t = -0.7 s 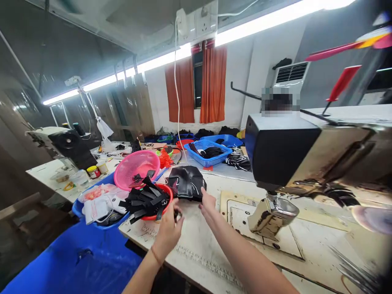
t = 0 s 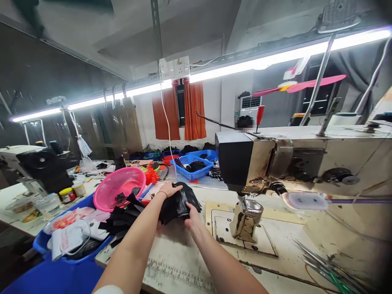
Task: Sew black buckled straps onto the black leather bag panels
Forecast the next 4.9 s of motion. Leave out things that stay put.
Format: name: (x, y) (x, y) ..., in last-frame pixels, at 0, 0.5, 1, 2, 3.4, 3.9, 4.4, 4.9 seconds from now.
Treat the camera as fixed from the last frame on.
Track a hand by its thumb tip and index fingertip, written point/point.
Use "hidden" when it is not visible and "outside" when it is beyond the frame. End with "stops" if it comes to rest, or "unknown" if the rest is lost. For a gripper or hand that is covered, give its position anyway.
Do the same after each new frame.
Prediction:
stack of black leather panels: (181, 203) (184, 226) outside hidden hidden hidden hidden hidden
black leather bag panel: hidden hidden hidden (271, 282) (270, 267) (271, 256) (269, 242) (270, 241)
left hand: (181, 187)/(174, 184) (187, 207)/(176, 212) (249, 275)/(231, 274) (243, 239)/(238, 243) (253, 223)/(242, 216) (257, 225)/(250, 223) (253, 207)/(246, 208) (253, 206)/(249, 206)
right hand: (186, 199)/(182, 201) (205, 215)/(202, 214) unknown

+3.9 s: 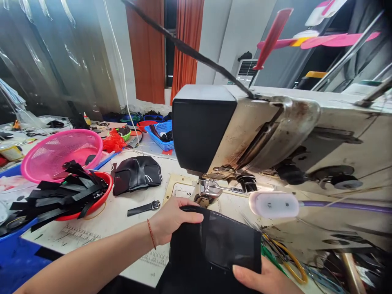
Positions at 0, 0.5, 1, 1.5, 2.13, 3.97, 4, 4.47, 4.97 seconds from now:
black leather bag panel: (211, 252) (215, 230) (217, 230) (214, 227) (216, 220) (211, 206) stops
left hand: (207, 218)/(202, 210) (211, 191)/(204, 191) (211, 192)/(207, 189) (210, 191)/(208, 188) (212, 199)/(211, 189) unknown

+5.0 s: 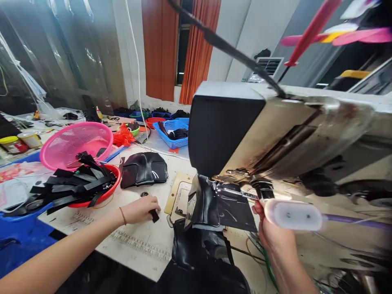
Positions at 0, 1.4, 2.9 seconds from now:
black buckled strap: (152, 211) (219, 188) hidden
left hand: (150, 216)/(159, 215) (213, 189)/(212, 192) (214, 182)/(218, 174)
right hand: (255, 197)/(265, 202) (218, 215)/(214, 231) (214, 207)/(208, 219)

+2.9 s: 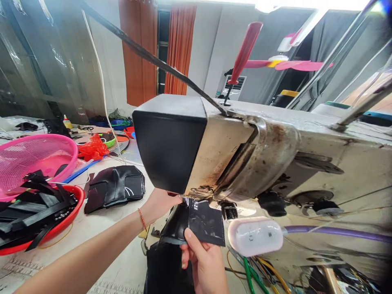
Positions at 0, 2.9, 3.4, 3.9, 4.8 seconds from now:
black leather bag panel: (193, 222) (186, 205) (165, 197) (168, 208) (157, 220)
left hand: (186, 197)/(190, 186) (179, 207)/(185, 206) (183, 209)/(185, 209) (158, 191)/(157, 191) (149, 206)/(134, 185)

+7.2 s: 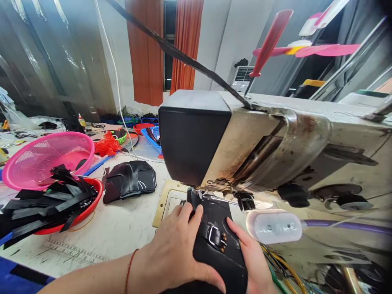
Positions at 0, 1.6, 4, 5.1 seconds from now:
black leather bag panel: (211, 241) (207, 222) (179, 184) (167, 182)
black leather bag panel: hidden hidden (189, 264) (205, 248)
left hand: outside/(202, 207) (190, 215)/(202, 216) (168, 177)/(175, 175) (203, 203)/(199, 203)
right hand: (223, 231)/(213, 222) (220, 219)/(220, 203) outside/(194, 265) (226, 234)/(217, 224)

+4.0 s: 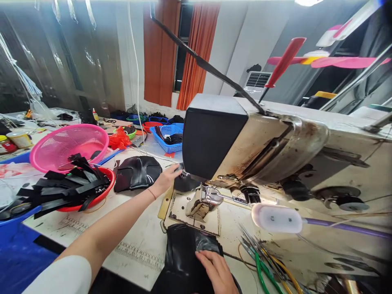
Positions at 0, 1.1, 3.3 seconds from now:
black leather bag panel: (186, 181) (176, 177) (176, 177)
black leather bag panel: (191, 255) (210, 239) (213, 226)
left hand: (176, 173)/(182, 172) (210, 199)/(206, 199) (210, 216)/(204, 194)
right hand: (193, 290)/(196, 256) (231, 228)/(221, 221) (221, 213)/(222, 208)

